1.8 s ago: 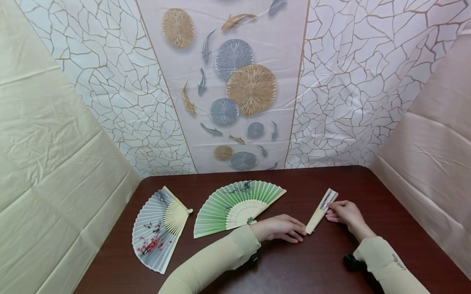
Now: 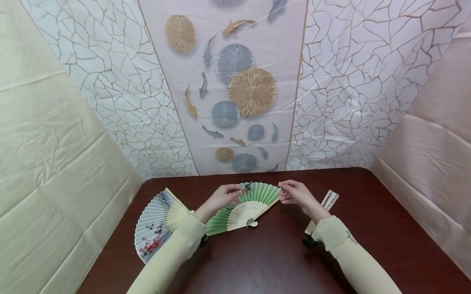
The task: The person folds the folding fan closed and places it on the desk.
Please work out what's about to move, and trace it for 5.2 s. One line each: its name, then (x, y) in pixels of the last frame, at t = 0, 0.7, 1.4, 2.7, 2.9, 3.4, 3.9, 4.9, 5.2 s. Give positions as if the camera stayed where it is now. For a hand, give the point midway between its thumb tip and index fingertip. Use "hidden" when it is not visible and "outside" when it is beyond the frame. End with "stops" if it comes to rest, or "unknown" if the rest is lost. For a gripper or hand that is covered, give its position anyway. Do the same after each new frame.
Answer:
green folding fan: (241, 204) (241, 204) (241, 204) (241, 204) (241, 204) (238, 203) (242, 202) (246, 190) (250, 179)
left hand: (248, 190) (216, 187) (195, 196) (206, 200) (207, 200) (209, 202) (213, 204) stops
right hand: (283, 184) (286, 193) (289, 195) (281, 199) (277, 200) (270, 204) (273, 202) (277, 191) (280, 185)

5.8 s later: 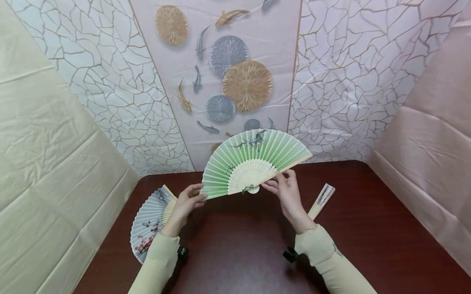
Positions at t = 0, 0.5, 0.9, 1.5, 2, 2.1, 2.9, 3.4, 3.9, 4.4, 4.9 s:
green folding fan: (252, 162) (251, 143) (252, 136) (253, 128) (253, 129) (252, 129) (246, 130) (245, 132) (245, 133) (243, 136) (243, 140)
left hand: (210, 188) (197, 167) (197, 165) (209, 162) (212, 163) (210, 162) (206, 161) stops
right hand: (282, 170) (282, 157) (286, 153) (294, 156) (289, 156) (288, 155) (279, 157) (277, 158) (276, 157) (273, 158) (271, 159)

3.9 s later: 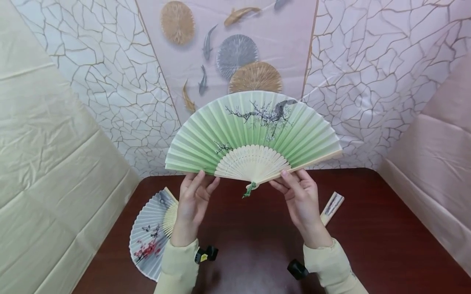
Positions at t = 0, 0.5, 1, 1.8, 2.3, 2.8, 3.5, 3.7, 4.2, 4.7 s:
green folding fan: (253, 138) (251, 141) (250, 145) (249, 159) (252, 166) (250, 173) (251, 180) (251, 181) (250, 186) (247, 191)
left hand: (210, 165) (209, 167) (210, 166) (215, 177) (218, 186) (221, 189) (225, 190) (226, 191) (229, 193) (230, 195)
right hand: (286, 165) (283, 166) (280, 167) (281, 176) (282, 184) (281, 190) (278, 195) (277, 195) (274, 198) (270, 200)

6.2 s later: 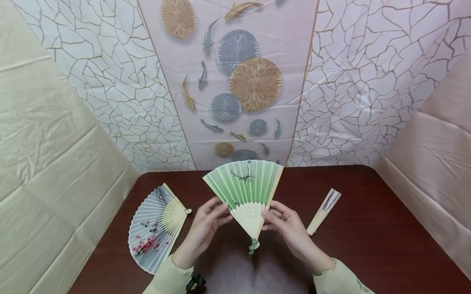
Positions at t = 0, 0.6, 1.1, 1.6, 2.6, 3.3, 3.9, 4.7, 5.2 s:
green folding fan: (247, 198) (247, 203) (248, 204) (248, 206) (249, 212) (249, 215) (249, 218) stops
left hand: (232, 205) (235, 205) (237, 206) (238, 206) (243, 210) (247, 211) (249, 212) stops
right hand: (266, 208) (265, 211) (266, 213) (264, 215) (260, 219) (259, 222) (257, 225) stops

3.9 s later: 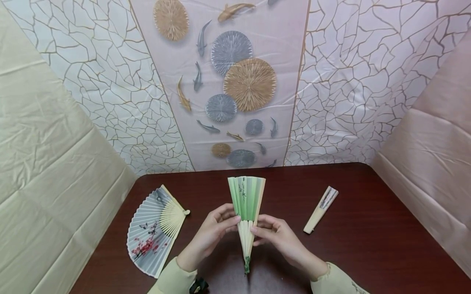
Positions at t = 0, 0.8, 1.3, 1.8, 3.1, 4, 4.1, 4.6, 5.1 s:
green folding fan: (247, 217) (247, 219) (246, 220) (247, 220) (246, 219) (245, 220) (245, 220) (246, 219) (242, 201)
left hand: (246, 212) (246, 213) (247, 213) (249, 215) (247, 213) (250, 214) (250, 214) (251, 213) (247, 196)

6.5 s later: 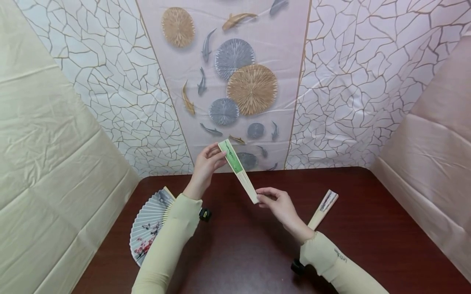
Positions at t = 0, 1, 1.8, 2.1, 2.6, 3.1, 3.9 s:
green folding fan: (239, 171) (244, 184) (246, 196) stops
left hand: (227, 147) (231, 166) (232, 178) (232, 181) (233, 183) (233, 183) (211, 176)
right hand: (261, 193) (265, 199) (267, 207) (266, 208) (266, 209) (267, 208) (262, 196)

